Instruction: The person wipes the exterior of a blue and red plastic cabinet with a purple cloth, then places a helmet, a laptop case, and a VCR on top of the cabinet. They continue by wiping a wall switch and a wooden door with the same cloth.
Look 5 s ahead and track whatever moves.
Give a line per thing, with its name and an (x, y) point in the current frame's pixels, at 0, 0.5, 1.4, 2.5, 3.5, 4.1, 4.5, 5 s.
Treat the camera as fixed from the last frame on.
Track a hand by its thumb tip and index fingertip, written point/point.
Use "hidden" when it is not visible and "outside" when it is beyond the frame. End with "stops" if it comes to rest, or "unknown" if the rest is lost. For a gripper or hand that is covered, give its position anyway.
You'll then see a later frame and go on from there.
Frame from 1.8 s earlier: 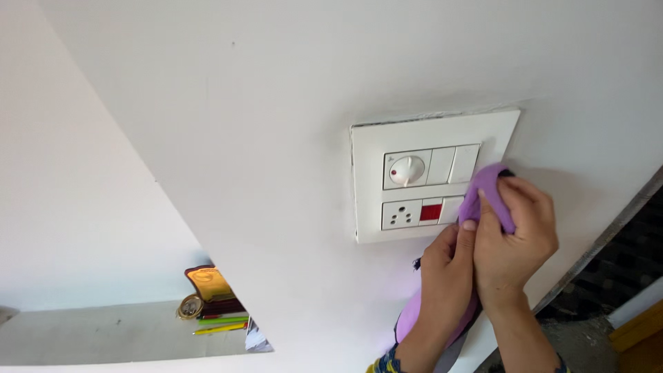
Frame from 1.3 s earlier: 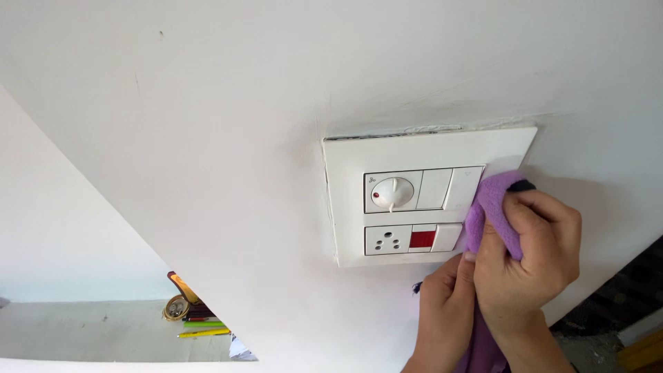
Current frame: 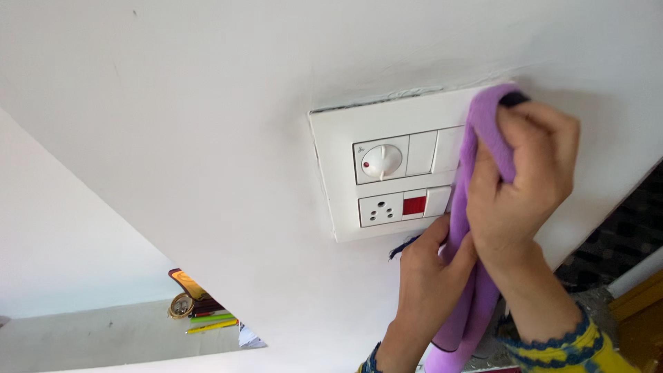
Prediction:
purple cloth with grey backing: (468, 223) (475, 231) (459, 234) (327, 234) (301, 243) (311, 245) (373, 278) (371, 276)
left hand: (475, 239)/(464, 220) (453, 244)/(442, 216) (342, 201)/(352, 178) (327, 196)/(329, 169) (286, 237)/(296, 203) (302, 246)/(316, 216) (337, 264)/(332, 233) (332, 253)/(319, 221)
right hand: (484, 134)/(493, 126) (489, 120)/(493, 107) (433, 137)/(424, 134) (329, 141)/(330, 113) (324, 182)/(324, 149) (316, 224)/(323, 199) (403, 246)/(402, 223) (389, 225)/(394, 215)

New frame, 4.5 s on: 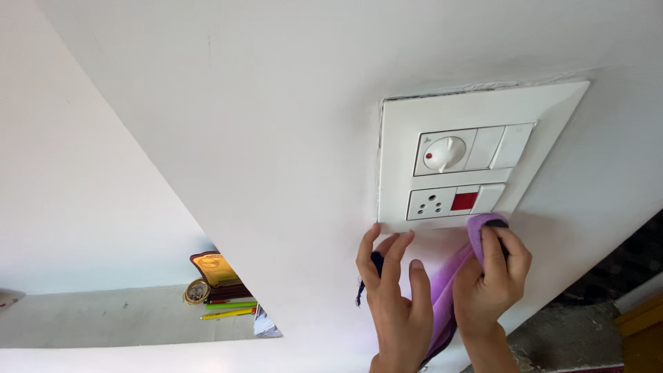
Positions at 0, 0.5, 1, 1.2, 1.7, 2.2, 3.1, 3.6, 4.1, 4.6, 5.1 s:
purple cloth with grey backing: (448, 280) (448, 277) (474, 251) (488, 246) (524, 227) (547, 208) (540, 232) (530, 242) (490, 259) (487, 263) (524, 235)
left hand: (417, 265)/(410, 233) (407, 255)/(393, 220) (458, 252)/(446, 217) (467, 245)/(464, 208) (502, 231)/(508, 195) (512, 225)/(524, 182) (515, 225)/(526, 180) (500, 224)/(497, 186) (466, 225)/(446, 186) (456, 225)/(434, 191) (473, 234)/(451, 195)
right hand: (478, 245)/(480, 221) (461, 224)/(470, 213) (491, 218)/(503, 212) (504, 211)/(518, 209) (545, 182)/(559, 177) (567, 163)/(581, 158) (559, 180)/(554, 168) (547, 184)/(543, 166) (480, 194)/(474, 176) (473, 193)/(464, 173) (560, 173)/(556, 150)

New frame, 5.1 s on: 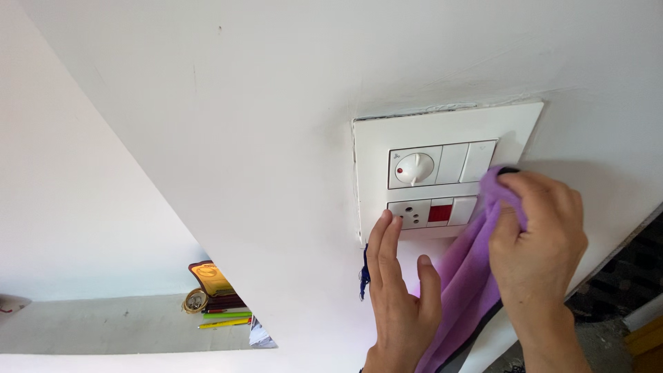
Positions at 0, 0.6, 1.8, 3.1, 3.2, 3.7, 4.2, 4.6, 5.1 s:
purple cloth with grey backing: (471, 264) (511, 266) outside outside outside outside outside hidden hidden
left hand: (421, 259)/(395, 218) (460, 258)/(451, 216) outside outside outside outside outside unknown
right hand: (511, 199)/(505, 175) (554, 165)/(557, 154) outside outside outside unknown

